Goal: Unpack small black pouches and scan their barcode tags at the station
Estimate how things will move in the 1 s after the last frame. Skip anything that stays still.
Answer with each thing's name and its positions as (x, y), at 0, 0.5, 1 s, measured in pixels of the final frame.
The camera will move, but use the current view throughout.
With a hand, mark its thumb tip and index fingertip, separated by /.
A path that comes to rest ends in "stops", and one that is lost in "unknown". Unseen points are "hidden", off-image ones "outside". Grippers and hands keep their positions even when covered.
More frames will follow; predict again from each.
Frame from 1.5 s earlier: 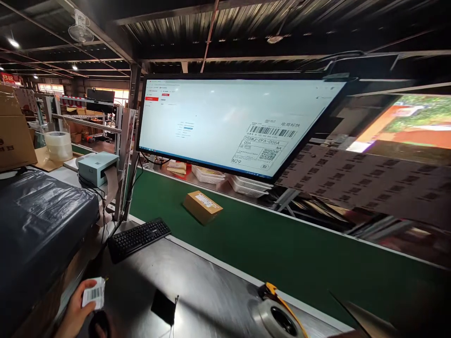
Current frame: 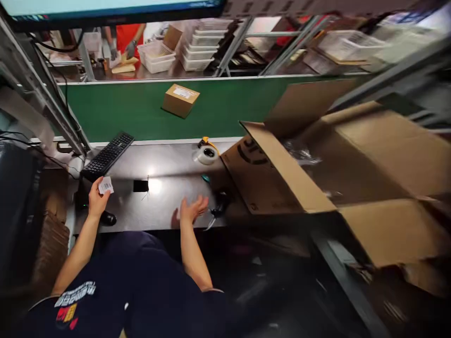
white barcode tag: (106, 186) (143, 178) (136, 183)
black handheld barcode scanner: (221, 203) (198, 194) (171, 184)
left hand: (112, 189)/(104, 177) (146, 185)/(142, 171) (141, 183)/(134, 176)

